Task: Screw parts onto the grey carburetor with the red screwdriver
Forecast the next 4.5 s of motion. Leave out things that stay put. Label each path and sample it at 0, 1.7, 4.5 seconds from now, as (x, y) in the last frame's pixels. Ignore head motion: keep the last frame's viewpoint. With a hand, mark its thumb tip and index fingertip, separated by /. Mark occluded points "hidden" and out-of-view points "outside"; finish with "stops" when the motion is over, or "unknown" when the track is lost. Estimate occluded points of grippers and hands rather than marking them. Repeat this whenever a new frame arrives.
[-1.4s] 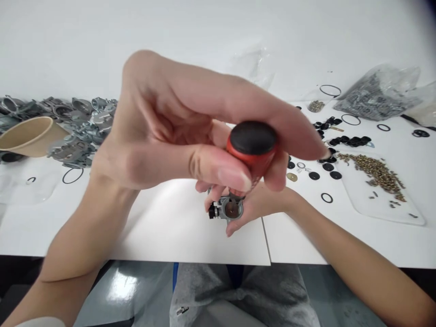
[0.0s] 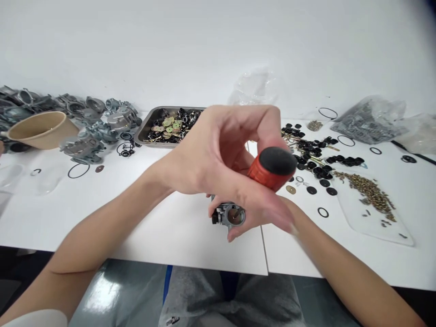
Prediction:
red screwdriver with black cap: (266, 174) (274, 177) (274, 188)

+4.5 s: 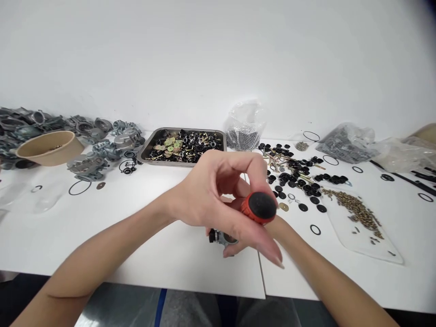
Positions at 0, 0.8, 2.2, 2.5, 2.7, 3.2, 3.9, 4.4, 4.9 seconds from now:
red screwdriver with black cap: (254, 209) (252, 197) (247, 208) (247, 201) (248, 192) (252, 206) (213, 144) (207, 179) (210, 183)
grey metal carburetor: hidden (226, 234) (224, 233) (224, 231) (225, 232) (225, 233) (224, 233) (213, 234) outside
left hand: (287, 282)/(264, 207) (294, 265)/(267, 199) (268, 252)/(271, 221) (263, 229)/(272, 213) (285, 228)/(273, 203) (275, 247)/(262, 211) (189, 123)/(199, 123) (189, 171)/(193, 169) (197, 176)/(199, 174)

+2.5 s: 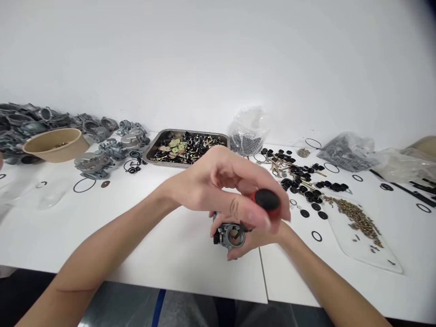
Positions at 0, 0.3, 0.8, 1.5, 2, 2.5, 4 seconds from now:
red screwdriver with black cap: (262, 205) (262, 197) (266, 210) (226, 150) (212, 182) (214, 186) (215, 182)
grey metal carburetor: (230, 234) (230, 235) (230, 236) (230, 236) (219, 237) (434, 210) outside
left hand: (281, 232)/(284, 218) (300, 232)/(285, 208) (291, 249)/(275, 216) (206, 130)/(213, 129) (195, 174)/(198, 171) (202, 179)/(203, 177) (210, 186)/(209, 183)
right hand: (229, 263)/(212, 236) (231, 265)/(209, 237) (231, 260)/(214, 236) (234, 268)/(210, 241) (213, 245)/(215, 216) (392, 203)/(419, 191) (281, 199)/(273, 200)

